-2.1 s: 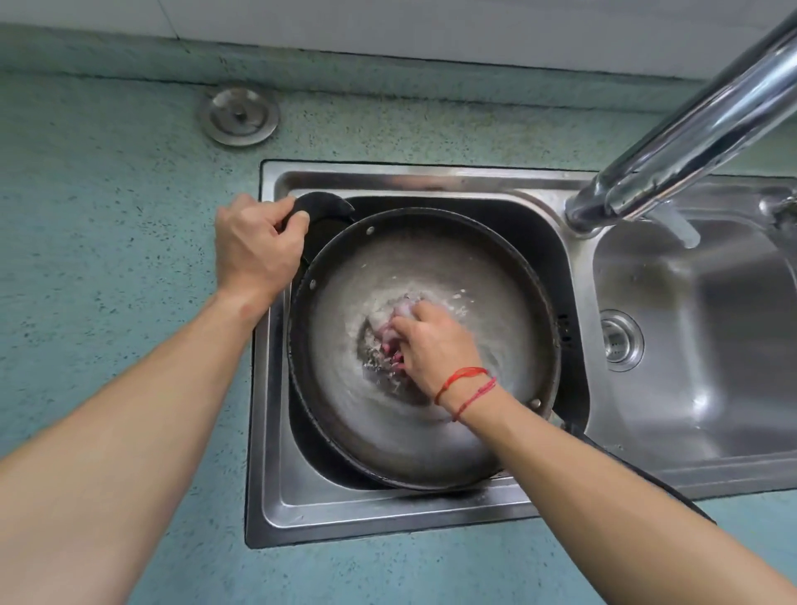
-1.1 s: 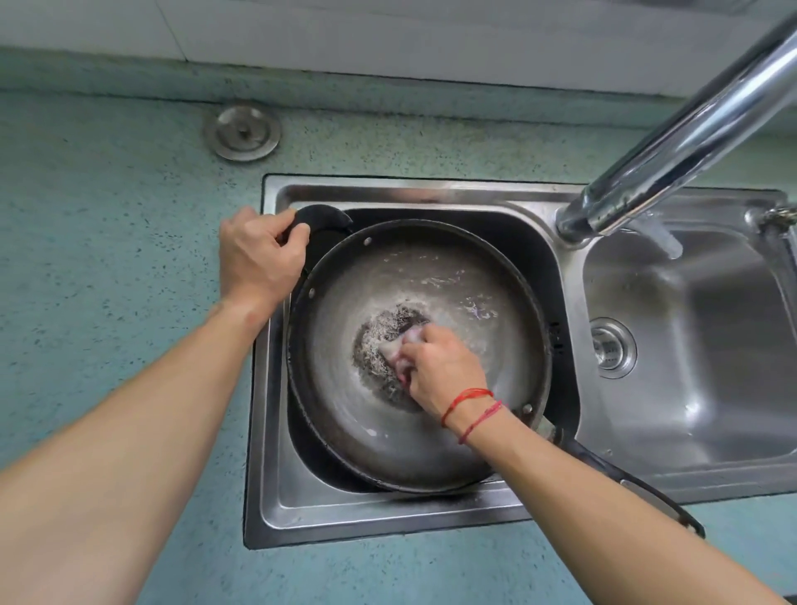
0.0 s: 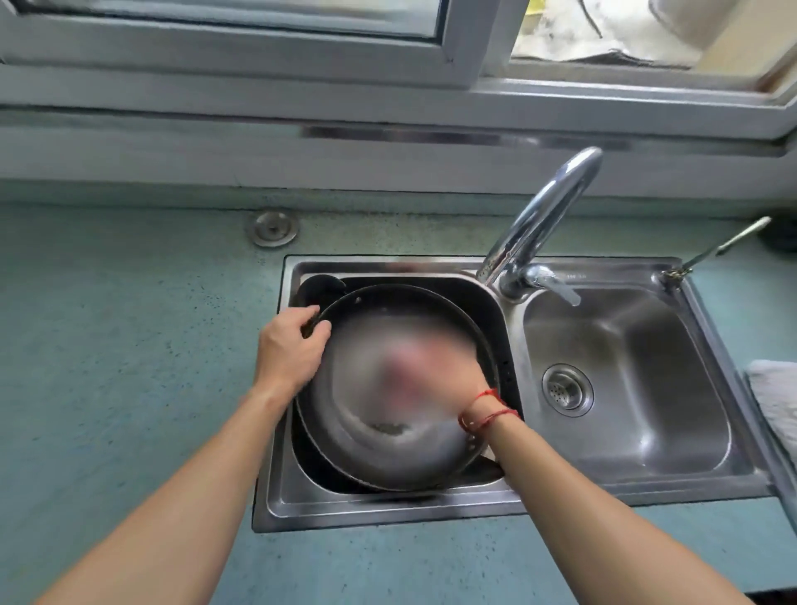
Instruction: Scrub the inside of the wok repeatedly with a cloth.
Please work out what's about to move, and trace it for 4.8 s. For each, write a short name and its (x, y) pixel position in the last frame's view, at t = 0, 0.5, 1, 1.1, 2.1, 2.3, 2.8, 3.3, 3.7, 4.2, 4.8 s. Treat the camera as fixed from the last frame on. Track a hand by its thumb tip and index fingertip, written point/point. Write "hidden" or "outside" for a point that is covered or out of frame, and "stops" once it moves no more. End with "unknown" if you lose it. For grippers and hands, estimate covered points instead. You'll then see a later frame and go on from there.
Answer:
white and pink dishcloth: hidden (422, 330) (410, 367) (406, 367) (411, 369) (409, 366) (401, 367) (410, 363) (422, 364) (410, 364) (402, 354)
left hand: (325, 324)/(319, 310) (393, 327)/(432, 350) (401, 350)/(400, 337) (389, 360)/(392, 336) (401, 382)/(406, 353) (409, 380)/(401, 345) (392, 402)/(392, 388) (410, 389)/(407, 361) (402, 383)/(419, 356) (402, 363)/(398, 343) (397, 400)/(389, 368)

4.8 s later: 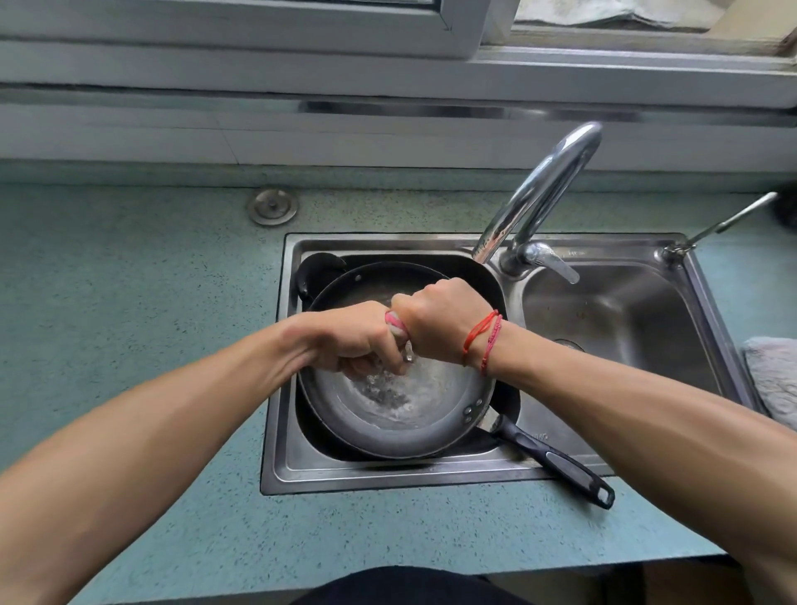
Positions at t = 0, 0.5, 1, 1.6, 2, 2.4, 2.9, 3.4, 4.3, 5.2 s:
dark wok with black handles: (396, 359) (396, 359) (396, 359) (396, 359) (396, 359) (400, 358) (402, 358) (403, 360) (433, 332) (429, 325)
white and pink dishcloth: (398, 332) (395, 338) (396, 348) (385, 336) (342, 340) (345, 354) (337, 359) (331, 373) (321, 379) (307, 375)
left hand: (394, 375)/(385, 346) (386, 382)/(386, 361) (388, 385)/(386, 374) (399, 369)/(392, 326) (357, 360)/(339, 330) (360, 370)/(343, 343) (352, 377)/(334, 349) (346, 389)/(331, 363) (334, 398)/(320, 372) (321, 394)/(308, 366)
right hand: (411, 336)/(417, 324) (391, 352)/(392, 320) (399, 357)/(396, 324) (447, 348)/(452, 299) (524, 383)/(524, 366) (504, 438)/(518, 446) (511, 455)/(526, 460) (490, 442)/(515, 460) (513, 415)/(560, 450) (520, 400)/(556, 429)

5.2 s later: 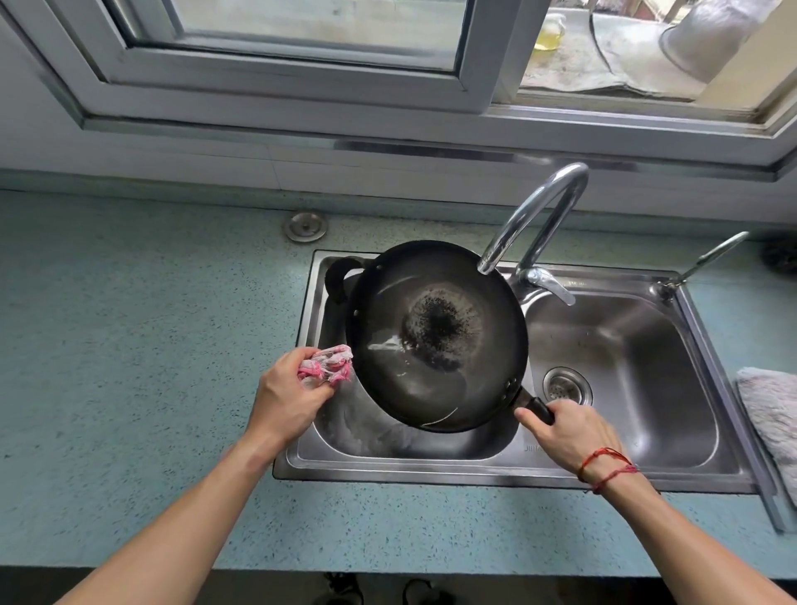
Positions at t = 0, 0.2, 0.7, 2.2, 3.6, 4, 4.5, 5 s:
dark wok with black handles: (437, 336) (436, 334) (433, 343) (423, 344) (410, 355) (409, 354) (408, 354) (402, 363)
white and pink dishcloth: (326, 364) (328, 365) (324, 373) (324, 383) (334, 367) (347, 370) (356, 371) (405, 339)
left hand: (337, 382)/(328, 356) (337, 382)/(329, 356) (336, 389)/(325, 366) (341, 394)/(324, 371) (348, 381)/(334, 357) (360, 383)/(347, 362) (373, 388)/(359, 359) (390, 354)/(396, 321)
right hand: (517, 405)/(551, 434) (520, 402)/(551, 429) (518, 407)/(551, 433) (534, 419)/(566, 427) (484, 421)/(523, 450) (497, 437)/(511, 437) (473, 408)/(484, 395) (415, 353)/(418, 346)

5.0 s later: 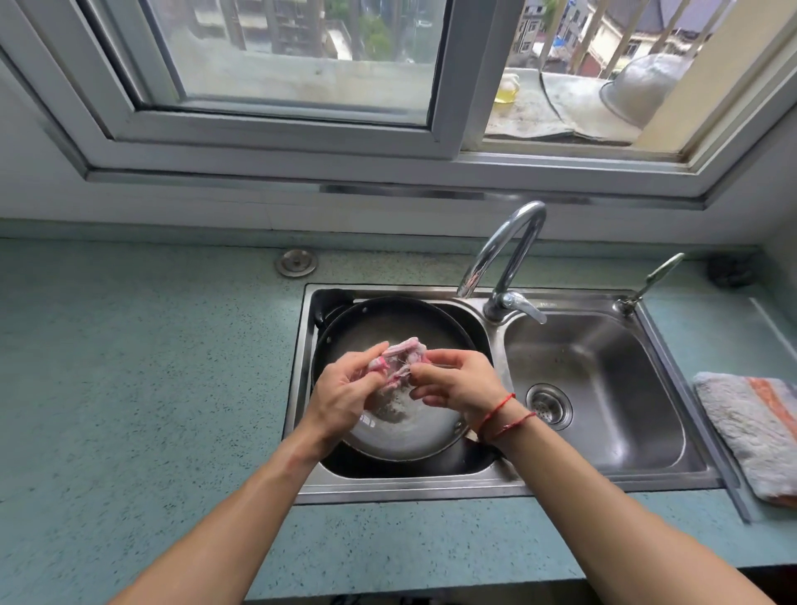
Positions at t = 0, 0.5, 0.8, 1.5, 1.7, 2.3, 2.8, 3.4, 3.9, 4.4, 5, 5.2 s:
white and pink dishcloth: (397, 359) (395, 341) (386, 336) (420, 340) (408, 356) (382, 366) (398, 374) (403, 374) (404, 373) (418, 377) (418, 377) (393, 364)
left hand: (385, 373)/(389, 344) (345, 312)/(366, 321) (373, 316)/(386, 317) (349, 292)/(363, 299) (362, 288)/(373, 300) (332, 286)/(346, 299) (326, 292)/(329, 303) (359, 391)/(366, 357) (363, 347)/(359, 363) (404, 347)/(422, 367) (318, 333)/(315, 332) (320, 310)/(311, 307)
right hand: (407, 371)/(410, 365) (458, 348)/(451, 346) (394, 370)/(415, 318) (453, 333)/(444, 342) (423, 342)/(411, 347) (431, 372)/(455, 373) (449, 339)/(454, 336) (452, 394)/(443, 364) (443, 341)/(448, 359) (401, 410)/(414, 373) (416, 379)/(419, 376) (394, 370)/(396, 362)

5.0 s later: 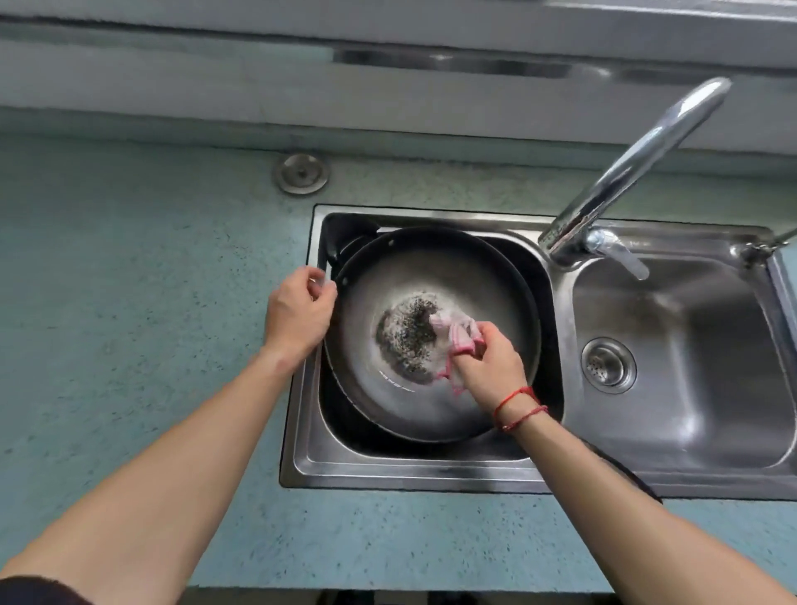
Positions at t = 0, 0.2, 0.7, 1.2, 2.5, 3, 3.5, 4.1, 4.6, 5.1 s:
white and pink dishcloth: (458, 342) (427, 322) (407, 345) (386, 323) (369, 328) (457, 367) (369, 372) (454, 355) (356, 327) (471, 358)
left hand: (330, 280)/(325, 277) (333, 246)/(321, 240) (340, 243)/(332, 224) (345, 233)/(338, 223) (345, 233)/(335, 237) (345, 231)/(333, 238) (343, 230)/(334, 232) stops
right hand: (456, 345)/(460, 339) (428, 332)/(431, 320) (399, 371)/(409, 349) (391, 324)/(390, 313) (382, 324)/(380, 330) (454, 387)/(455, 357) (377, 376)/(377, 383) (468, 367)/(454, 354) (371, 334)/(361, 334) (477, 357)/(468, 351)

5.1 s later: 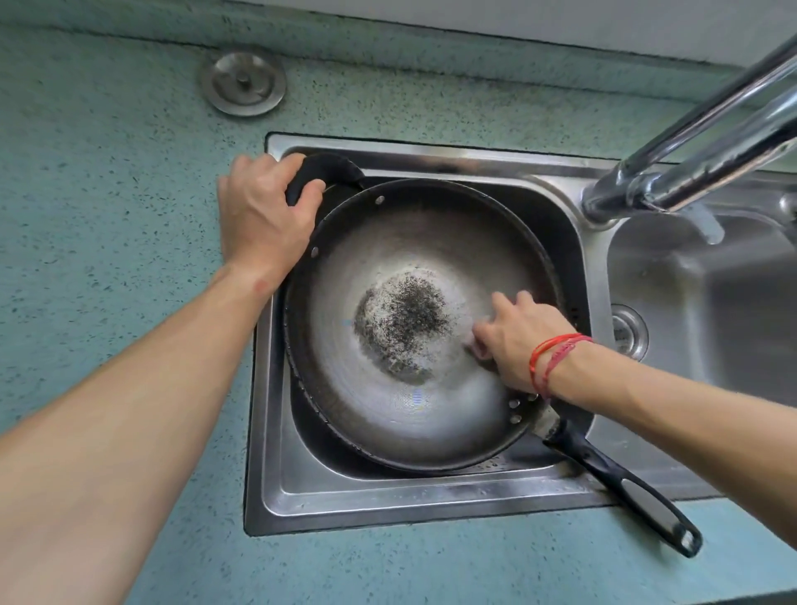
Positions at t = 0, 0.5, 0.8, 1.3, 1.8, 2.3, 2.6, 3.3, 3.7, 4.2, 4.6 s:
white and pink dishcloth: (483, 342) (325, 357) (343, 276) (472, 270) (379, 411) (365, 242) (481, 257) (327, 384) (304, 290) (310, 410) (303, 375)
right hand: (492, 341)/(479, 333) (352, 374)/(328, 358) (371, 286)/(352, 280) (495, 292)/(492, 285) (407, 437)/(371, 418) (392, 274)/(378, 252) (492, 274)/(492, 258) (329, 403)/(310, 383) (299, 319)/(293, 259) (323, 442)/(292, 423) (285, 387)/(293, 385)

